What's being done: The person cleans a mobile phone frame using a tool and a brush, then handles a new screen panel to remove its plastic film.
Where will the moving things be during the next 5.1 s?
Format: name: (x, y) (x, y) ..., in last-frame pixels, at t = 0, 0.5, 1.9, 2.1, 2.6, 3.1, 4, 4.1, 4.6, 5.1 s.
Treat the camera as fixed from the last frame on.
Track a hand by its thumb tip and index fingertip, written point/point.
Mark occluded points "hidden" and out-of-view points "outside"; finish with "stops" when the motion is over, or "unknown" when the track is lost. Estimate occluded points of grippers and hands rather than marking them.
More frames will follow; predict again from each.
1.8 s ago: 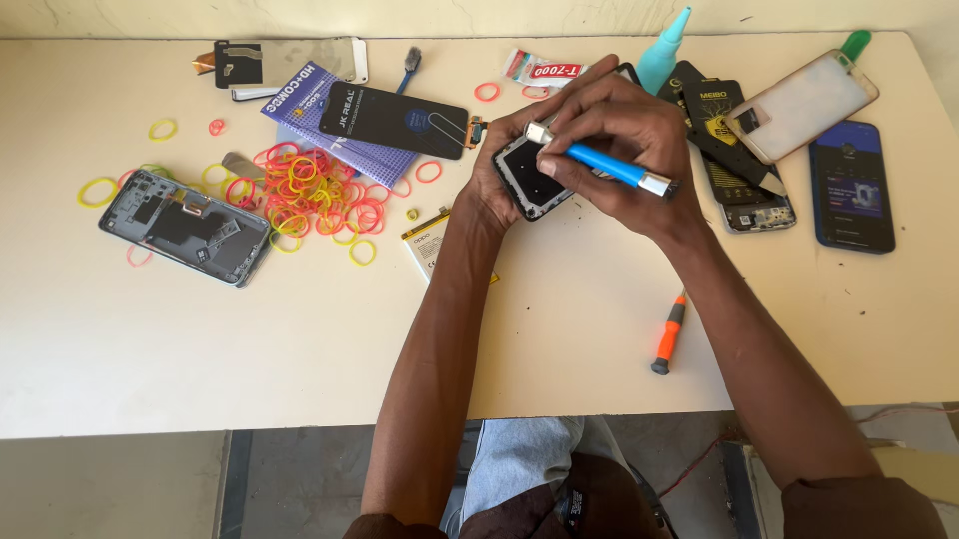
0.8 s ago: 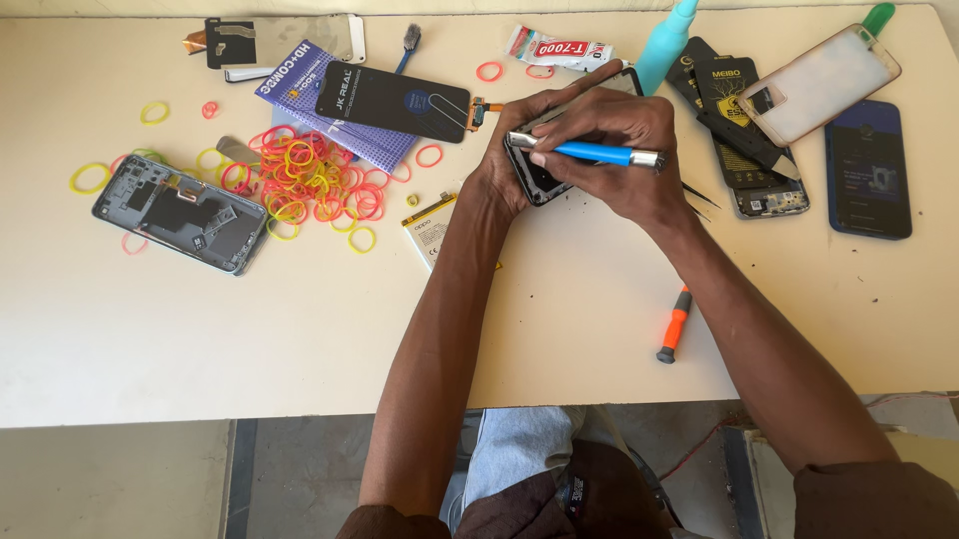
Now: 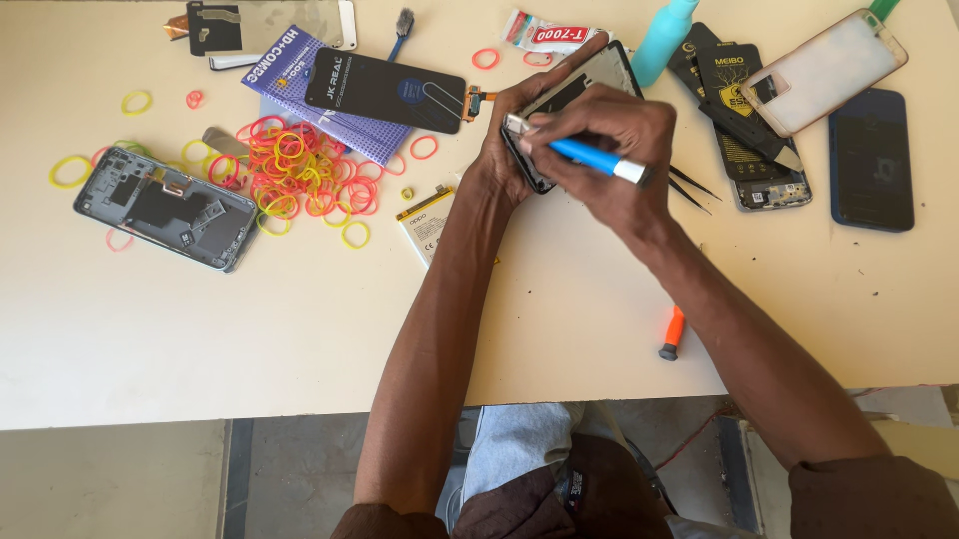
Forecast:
black and silver phone frame: (566, 111) (562, 111) (563, 118) (558, 123) (569, 115) (566, 137) (571, 139) (567, 133) (563, 124) (561, 120)
blue-handled metal scraper tool: (581, 153) (600, 128) (627, 103) (625, 109) (676, 62) (663, 85) (634, 82) (637, 71) (672, 82) (647, 67)
left hand: (554, 77)/(591, 50) (556, 57)/(602, 44) (553, 73)/(591, 36) (552, 70)/(592, 37) (556, 66)/(598, 29) (561, 54)/(622, 50) (557, 54)/(597, 31) (550, 46)/(596, 52) (536, 53)/(576, 23) (536, 44)/(577, 15)
right hand: (538, 141)/(544, 129) (542, 126)/(545, 116) (577, 91)/(584, 88) (584, 96)/(595, 97) (618, 48)/(624, 53) (602, 73)/(613, 68) (593, 55)/(605, 54) (599, 55)/(609, 60) (618, 38)/(624, 43) (617, 40)/(617, 44)

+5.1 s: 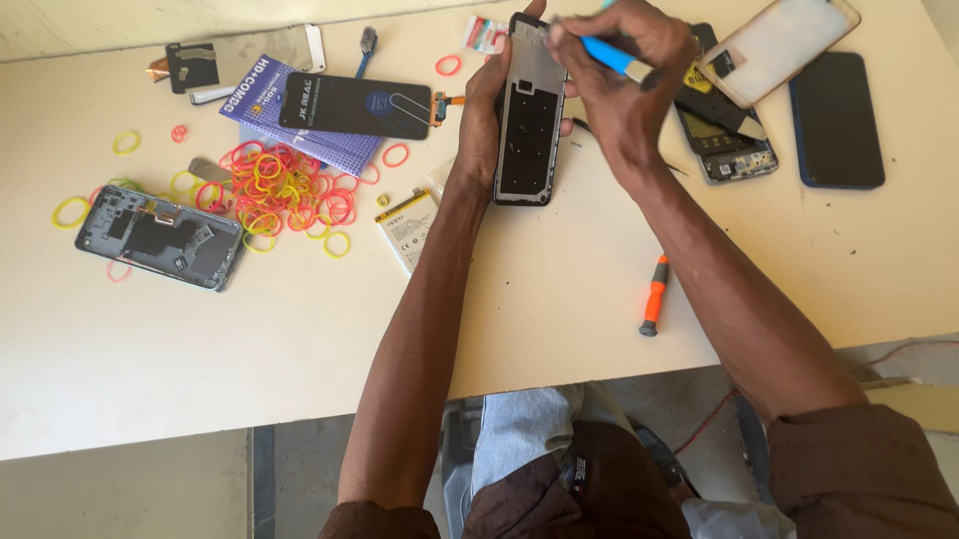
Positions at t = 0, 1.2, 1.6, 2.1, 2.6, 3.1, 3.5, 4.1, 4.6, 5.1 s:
black and silver phone frame: (530, 114) (536, 131) (501, 126) (527, 104) (532, 106) (519, 109) (521, 106) (527, 105) (531, 113) (533, 117)
blue-handled metal scraper tool: (604, 54) (628, 60) (565, 120) (515, 143) (524, 151) (557, 113) (586, 81) (639, 42) (620, 63) (646, 33)
left hand: (496, 42)/(536, 10) (512, 72)/(575, 54) (492, 52)/(540, 81) (496, 74)/(541, 42) (490, 66)/(536, 64) (483, 72)/(529, 45) (499, 67)/(545, 75) (497, 63)/(542, 34) (504, 67)/(550, 64) (502, 89)/(554, 17)
right hand: (573, 31)/(573, 35) (595, 42)/(596, 36) (512, 119)/(521, 103) (484, 145)/(484, 128) (495, 124)/(498, 110) (522, 97)/(523, 90) (539, 75)/(533, 68) (598, 34)/(600, 32) (575, 51)/(572, 45) (589, 23)/(603, 11)

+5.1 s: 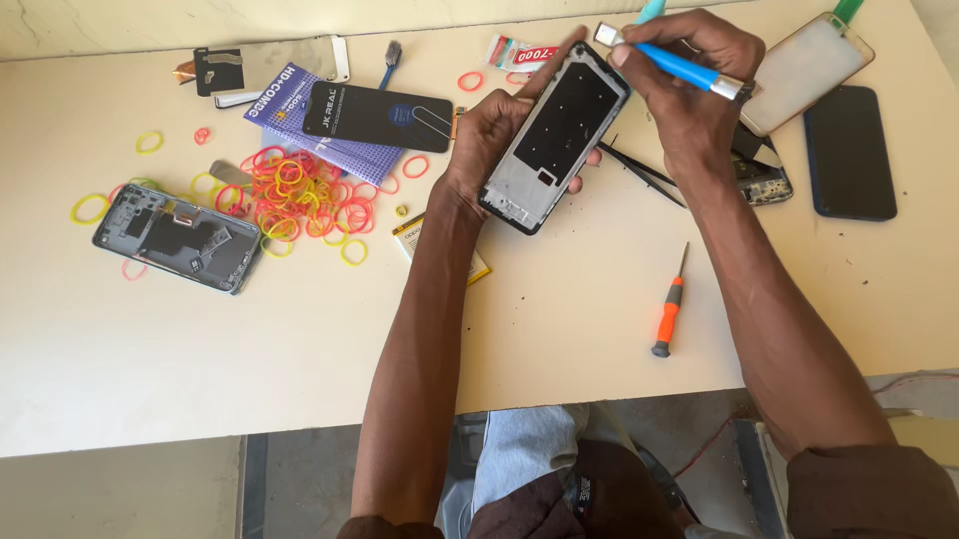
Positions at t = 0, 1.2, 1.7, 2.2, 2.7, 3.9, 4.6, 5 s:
black and silver phone frame: (554, 139) (541, 150) (558, 140) (556, 144) (499, 129) (529, 159) (529, 164) (530, 167)
blue-handled metal scraper tool: (674, 64) (628, 104) (717, 59) (674, 75) (613, 174) (586, 189) stops
black tweezers: (643, 172) (643, 172) (643, 172) (643, 172) (643, 172) (616, 129) (627, 130) (629, 133)
left hand: (526, 112)/(578, 46) (542, 95)/(574, 63) (552, 90)/(589, 38) (548, 90)/(591, 28) (434, 56)/(491, 42) (548, 84)/(556, 68) (546, 84)/(557, 72) (547, 86)/(558, 77)
right hand: (613, 52)/(627, 42) (580, 89)/(590, 87) (656, 22)/outside (617, 46)/(622, 56) (567, 189)/(635, 188) (562, 100)/(564, 90) (568, 102)/(571, 97) (567, 101)/(573, 103)

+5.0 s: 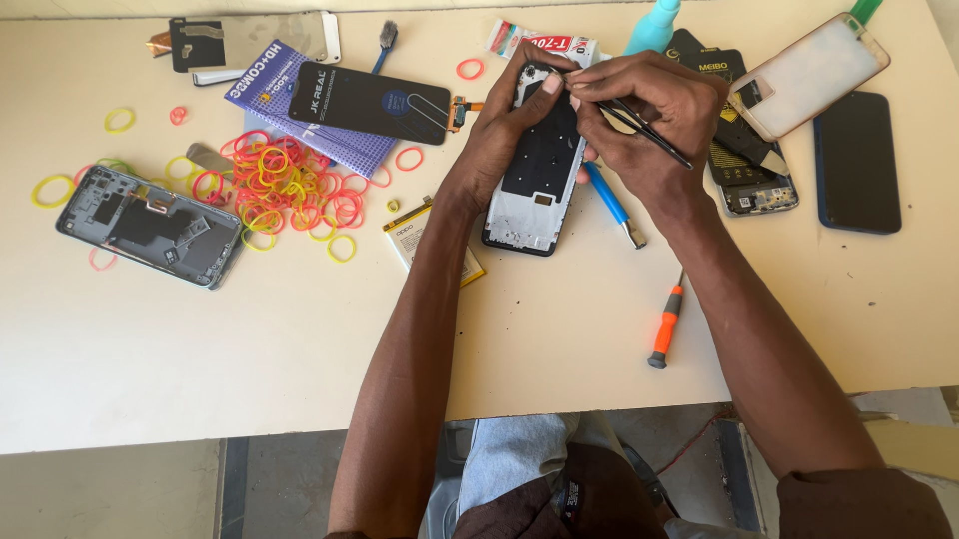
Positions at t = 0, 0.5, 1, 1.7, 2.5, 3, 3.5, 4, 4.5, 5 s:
black and silver phone frame: (535, 162) (539, 166) (539, 177) (534, 177) (531, 151) (508, 134) (510, 121) (528, 138) (530, 115) (530, 126)
black tweezers: (644, 130) (644, 127) (646, 134) (635, 141) (663, 99) (592, 156) (592, 148) (588, 137) stops
blue cleaning brush: (384, 49) (384, 49) (384, 49) (384, 49) (384, 49) (384, 49) (384, 49) (384, 49) outside outside
black JK Real screen panel: (372, 103) (372, 103) (372, 103) (372, 103) (372, 103) (372, 103) (372, 103) (372, 103) (378, 103) (407, 106)
purple HD+ Combo packet: (307, 109) (307, 109) (307, 109) (307, 109) (307, 109) (307, 109) (307, 109) (307, 109) (326, 114) (364, 100)
left hand: (558, 75)/(569, 65) (560, 80)/(572, 60) (553, 73)/(584, 85) (487, 60)/(563, 71) (463, 42)/(555, 60) (458, 33)/(524, 23) (457, 39)/(515, 10) (511, 42)/(575, 57) (485, 64)/(527, 74) (493, 53)/(551, 65)
right hand: (578, 93)/(585, 94) (579, 92)/(585, 96) (577, 92)/(583, 93) (571, 102)/(575, 100) (615, 72)/(621, 64) (613, 125)/(580, 125) (599, 94)/(580, 92) (656, 94)/(657, 105) (360, 49)/(397, 15) outside

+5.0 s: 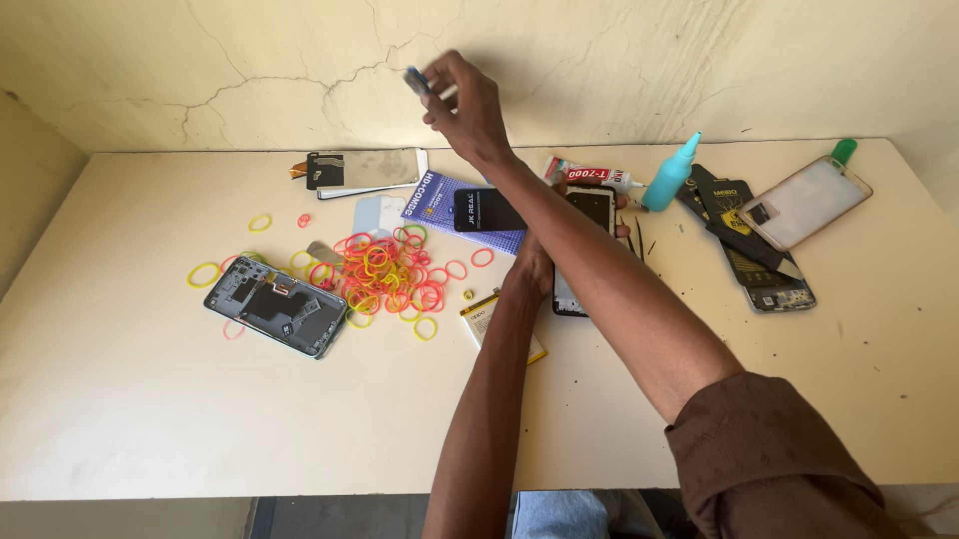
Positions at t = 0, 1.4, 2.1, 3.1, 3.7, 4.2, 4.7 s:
black and silver phone frame: (589, 232) (587, 255) (590, 235) (592, 186) (564, 182) (573, 194) (587, 209)
blue cleaning brush: (429, 93) (641, 196) (676, 189) (636, 174) (646, 243) (658, 238) (654, 232)
left hand: (560, 177)/(605, 185) (623, 225)/(616, 195) (535, 162)/(602, 152) (524, 132)/(586, 83) (483, 133)/(550, 79) (491, 147)/(554, 85) (503, 171)/(564, 104)
right hand: (427, 96)/(431, 79) (623, 197)/(598, 181) (654, 188)/(655, 160) (619, 169)/(624, 141) (623, 230)/(628, 202) (636, 229)/(642, 197) (639, 226)/(644, 197)

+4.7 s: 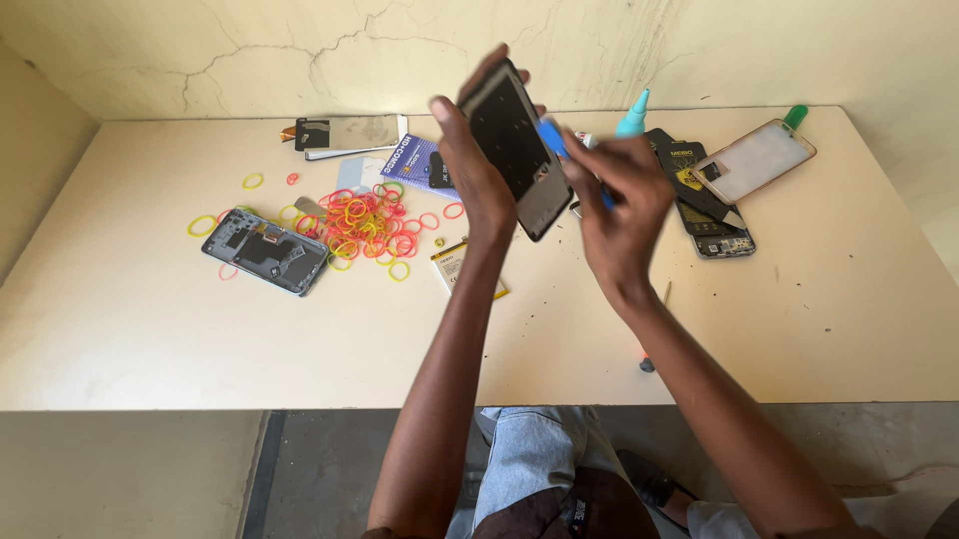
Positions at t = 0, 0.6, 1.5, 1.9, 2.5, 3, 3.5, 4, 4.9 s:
black and silver phone frame: (517, 150) (509, 158) (457, 130) (467, 129) (484, 147) (531, 122) (538, 230) (548, 234) (545, 236)
blue cleaning brush: (584, 175) (570, 160) (630, 231) (629, 188) (592, 123) (645, 75) (647, 149) (681, 181) (665, 170)
left hand: (433, 108)/(497, 56) (420, 129)/(497, 61) (321, 139)/(397, 30) (310, 159)/(360, 37) (399, 204)/(382, 92) (430, 217)/(461, 104) (487, 121)/(580, 106) (508, 129)/(582, 104) (494, 134)/(563, 81)
right hand: (571, 170)/(573, 142) (556, 161)/(559, 131) (605, 199)/(607, 166) (619, 186)/(616, 155) (575, 111)/(569, 85) (632, 85)/(631, 48) (618, 136)/(600, 100) (608, 159)/(607, 129) (614, 151)/(610, 117)

